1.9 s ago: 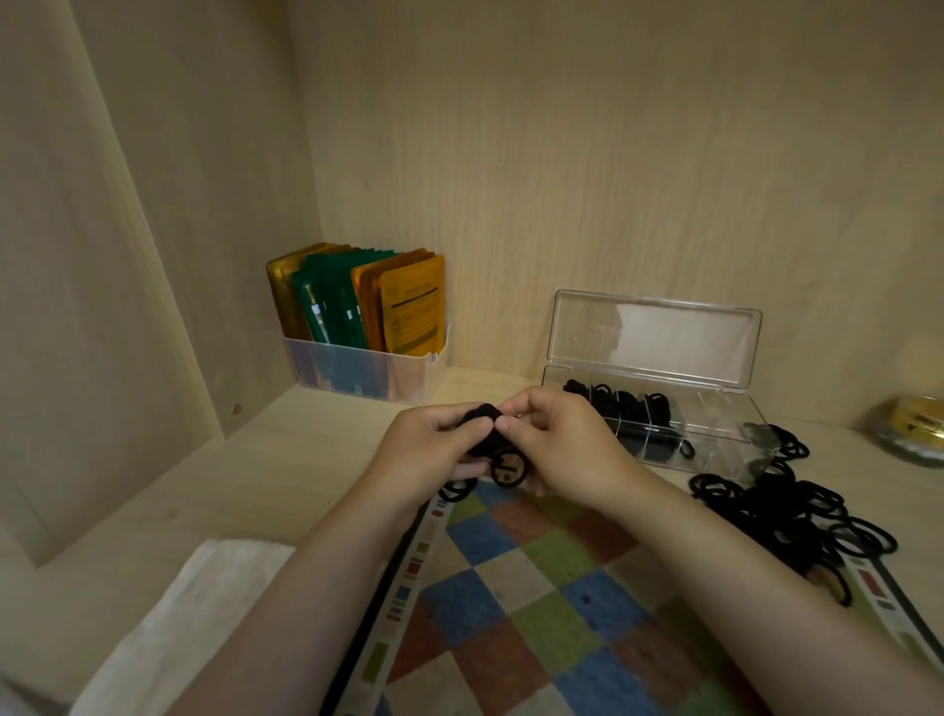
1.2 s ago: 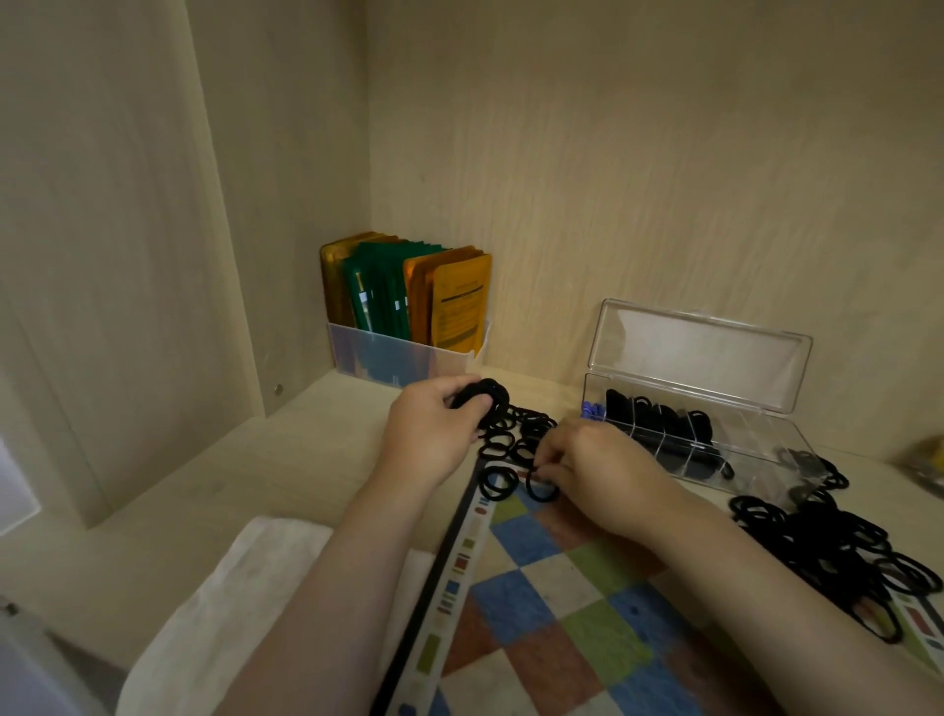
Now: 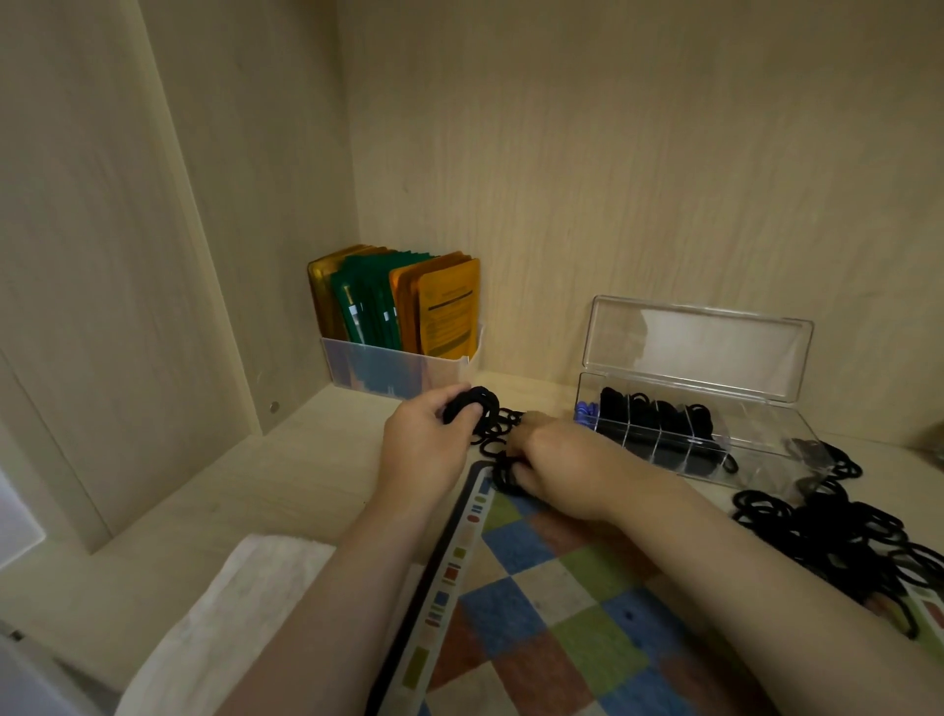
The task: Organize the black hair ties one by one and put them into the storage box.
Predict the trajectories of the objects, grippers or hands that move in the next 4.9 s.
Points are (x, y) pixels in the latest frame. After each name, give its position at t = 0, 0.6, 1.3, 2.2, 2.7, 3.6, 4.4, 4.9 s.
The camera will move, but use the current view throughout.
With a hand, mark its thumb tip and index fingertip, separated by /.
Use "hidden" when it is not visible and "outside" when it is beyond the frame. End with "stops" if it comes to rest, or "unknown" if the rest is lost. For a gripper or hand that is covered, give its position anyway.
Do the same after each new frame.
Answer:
bunch of black hair ties: (472, 407) (575, 445) (705, 368) (738, 421) (734, 442) (737, 450) stops
bunch of black hair ties: hidden hidden hidden hidden hidden hidden (492, 506) (494, 474)
left hand: (475, 402)/(467, 377) (581, 437)/(593, 421) (705, 360)/(720, 343) (708, 399)/(724, 374) (729, 418)/(737, 412) (716, 414)/(723, 402) (510, 476)/(508, 475) (498, 457)/(500, 460)
right hand: (510, 461)/(513, 459) (582, 427)/(585, 434) (714, 353)/(720, 351) (733, 410)/(749, 423) (746, 428)/(741, 436) (771, 399)/(733, 407) (533, 472)/(513, 456) (527, 455)/(529, 458)

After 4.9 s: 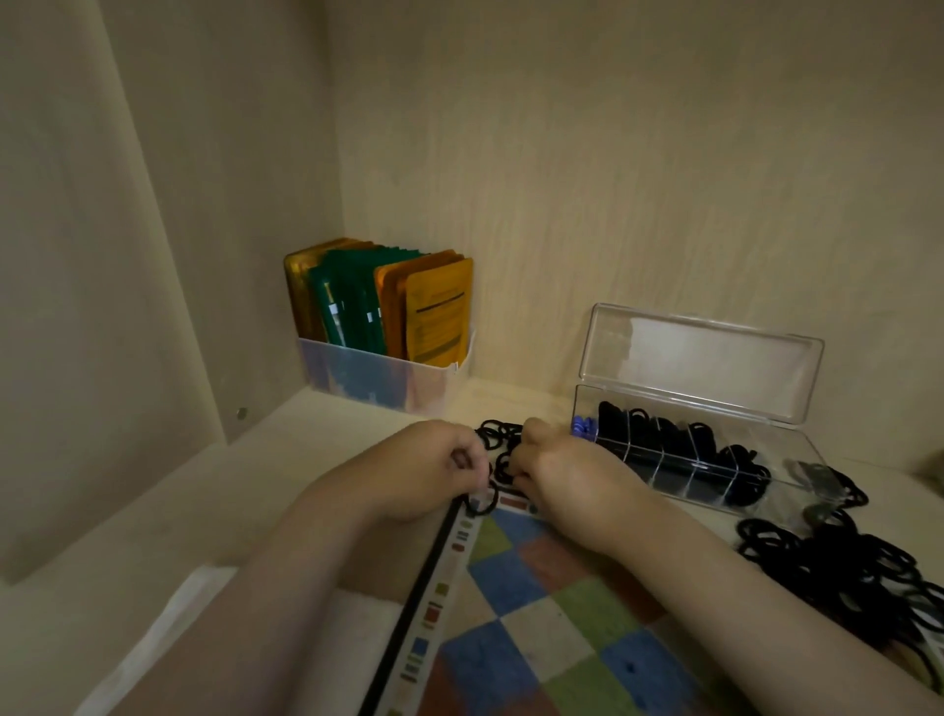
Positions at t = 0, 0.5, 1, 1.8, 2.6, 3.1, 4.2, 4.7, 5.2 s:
bunch of black hair ties: (482, 497) (517, 446) (431, 413) (429, 413) (458, 413) (476, 421) (455, 420) (475, 427) (462, 426)
left hand: (487, 478)/(490, 483) (507, 420)/(522, 428) (430, 391)/(425, 374) (425, 392)/(428, 377) (454, 395)/(456, 382) (472, 399)/(489, 394) (460, 422)/(459, 403) (480, 404)/(491, 403) (464, 418)/(461, 396)
right hand: (518, 475)/(520, 478) (528, 429)/(520, 443) (485, 422)/(468, 422) (455, 415)/(450, 422) (485, 420)/(480, 414) (480, 390)/(477, 399) (457, 397)/(450, 419) (480, 408)/(474, 415) (531, 401)/(508, 395)

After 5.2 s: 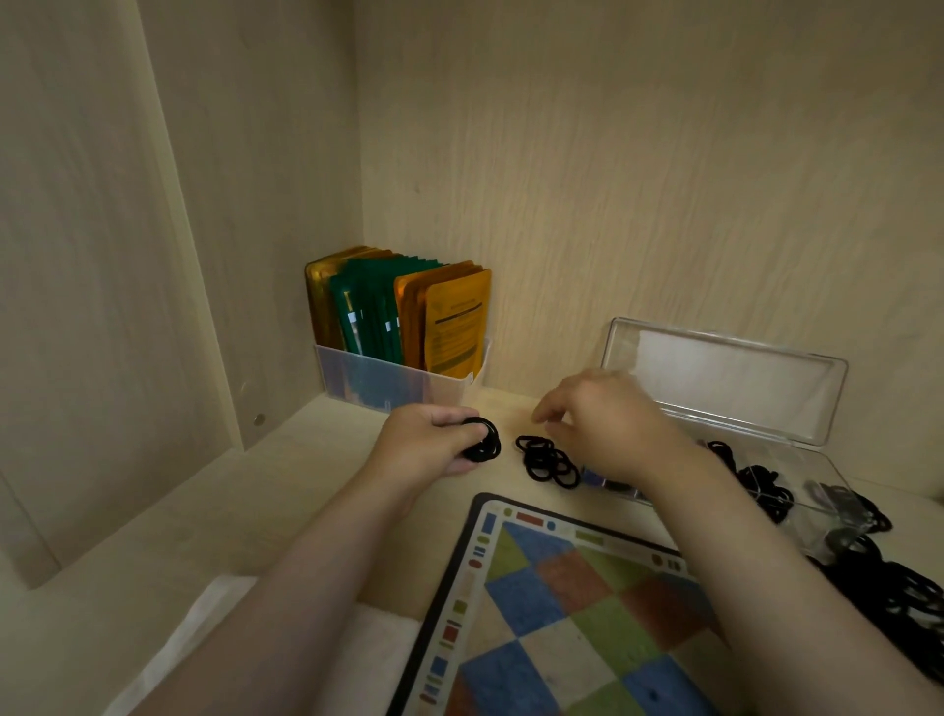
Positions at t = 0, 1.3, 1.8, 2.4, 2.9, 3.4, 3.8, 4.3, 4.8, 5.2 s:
bunch of black hair ties: (479, 438) (632, 486) (667, 494) (707, 514) (706, 519) (662, 519) (691, 525) (738, 473) (783, 410) (759, 441)
left hand: (482, 430)/(479, 408) (621, 463)/(635, 449) (675, 478)/(682, 453) (695, 482)/(710, 487) (719, 523)/(721, 502) (673, 516)/(662, 480) (695, 511)/(696, 494) (729, 465)/(742, 450) (779, 393)/(783, 388) (736, 424)/(756, 415)
right hand: (550, 415)/(527, 408) (660, 500)/(676, 518) (729, 541)/(708, 531) (717, 509)/(704, 517) (705, 518)/(710, 520) (708, 587)/(699, 582) (706, 509)/(713, 511) (740, 456)/(754, 441) (788, 405)/(769, 422) (755, 435)/(767, 447)

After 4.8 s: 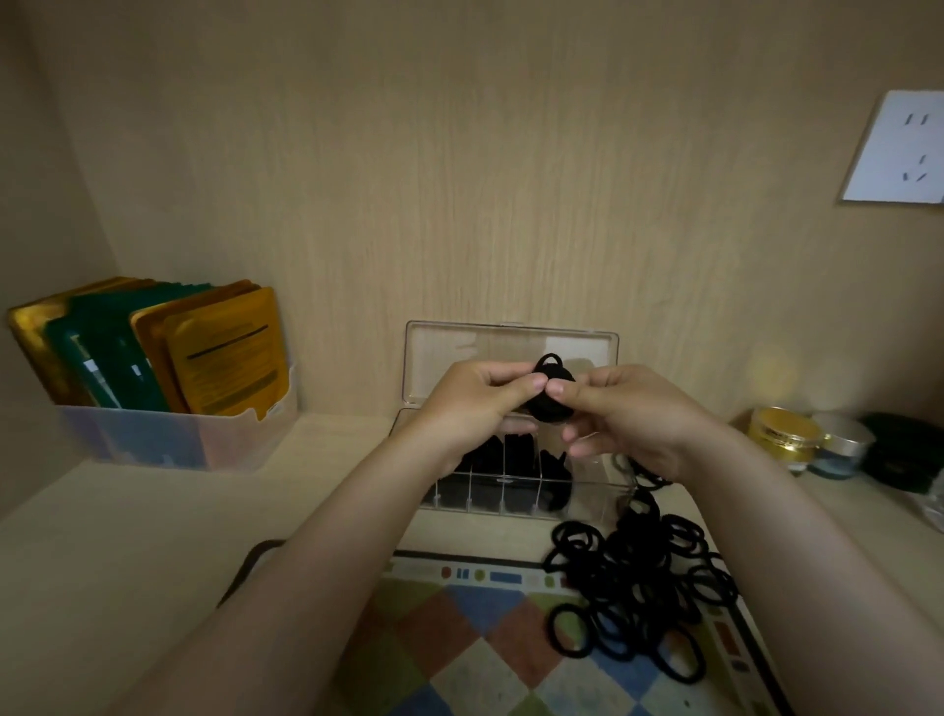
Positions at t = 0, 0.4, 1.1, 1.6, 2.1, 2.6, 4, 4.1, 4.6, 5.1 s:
bunch of black hair ties: (550, 393) (549, 424) (548, 447) (547, 455) hidden hidden hidden hidden hidden hidden
bunch of black hair ties: (648, 471) (648, 471) (648, 471) (648, 471) (648, 471) (655, 468) (615, 428) (612, 430) (607, 429) (601, 434)
left hand: (541, 377)/(552, 371) (524, 412)/(543, 399) (545, 439)/(558, 432) (533, 435)/(540, 400) (564, 422)/(563, 404) (645, 442)/(639, 423) (613, 425)/(599, 442) (610, 429)/(601, 442) (608, 422)/(634, 418) (606, 426)/(615, 412)
right hand: (545, 388)/(546, 405) (546, 419)/(558, 428) (570, 429)/(547, 420) (567, 441)/(545, 450) (665, 407)/(621, 404) (648, 480)/(634, 452) (645, 464)/(625, 456) (626, 473)/(609, 465) (660, 476)/(630, 468) (656, 475)/(657, 477)

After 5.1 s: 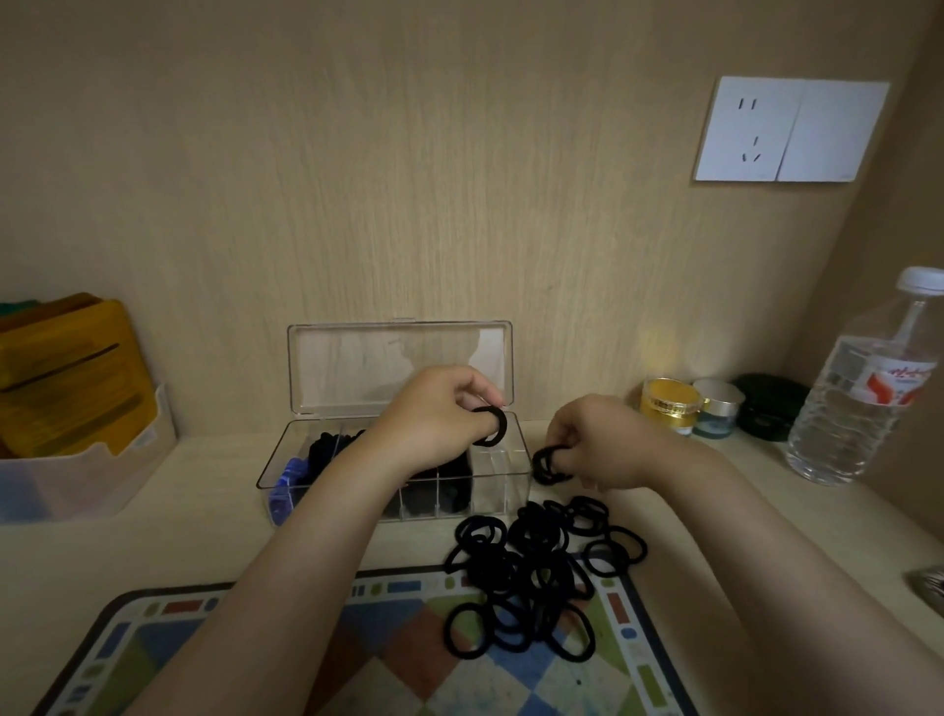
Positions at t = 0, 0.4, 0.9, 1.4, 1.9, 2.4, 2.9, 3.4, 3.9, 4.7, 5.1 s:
bunch of black hair ties: (490, 425) (506, 421) (505, 419) (498, 417) (512, 429) (519, 418) (496, 413) (484, 404) (509, 406) (497, 409) (474, 403)
left hand: (499, 416)/(505, 401) (508, 417)/(512, 403) (506, 407)/(519, 399) (497, 403)/(504, 384) (511, 415)/(525, 400) (517, 395)/(531, 387) (492, 403)/(495, 388) (479, 395)/(481, 373) (503, 398)/(515, 381) (497, 413)/(507, 386) (479, 403)/(484, 376)
right hand: (554, 458)/(555, 460) (510, 419)/(503, 420) (505, 411)/(508, 407) (577, 455)/(556, 459) (574, 519)/(567, 509) (517, 405)/(529, 408) (550, 491)/(577, 479) (552, 487)/(547, 487) (502, 401)/(509, 399) (508, 410)/(480, 397) (489, 396)/(501, 399)

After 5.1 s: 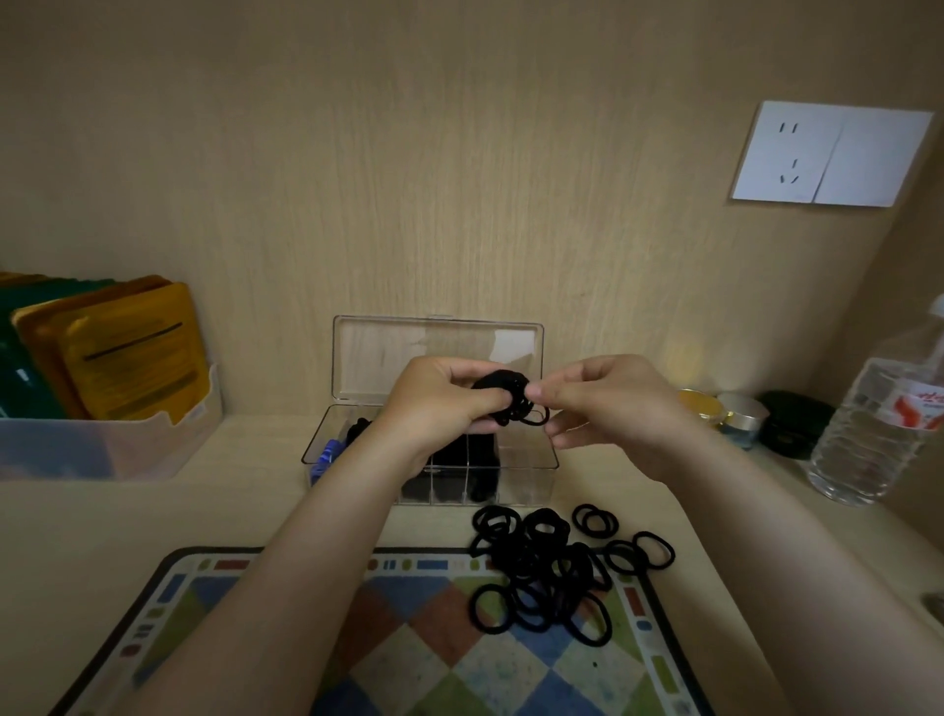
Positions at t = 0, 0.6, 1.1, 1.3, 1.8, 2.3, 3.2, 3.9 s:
bunch of black hair ties: (507, 397) (520, 400) (525, 408) (522, 405) (515, 428) (499, 444) (502, 476) (515, 471)
left hand: (511, 399)/(518, 374) (522, 395)/(530, 381) (524, 405)/(543, 390) (517, 395)/(525, 380) (478, 391)/(495, 387) (504, 442)/(516, 419) (492, 426)/(506, 419) (503, 420)/(515, 419)
right hand: (523, 391)/(532, 396) (522, 396)/(524, 387) (518, 406)/(535, 395) (519, 416)/(509, 407) (506, 415)/(520, 432) (503, 433)/(507, 436) (526, 463)/(510, 476) (533, 446)/(506, 453)

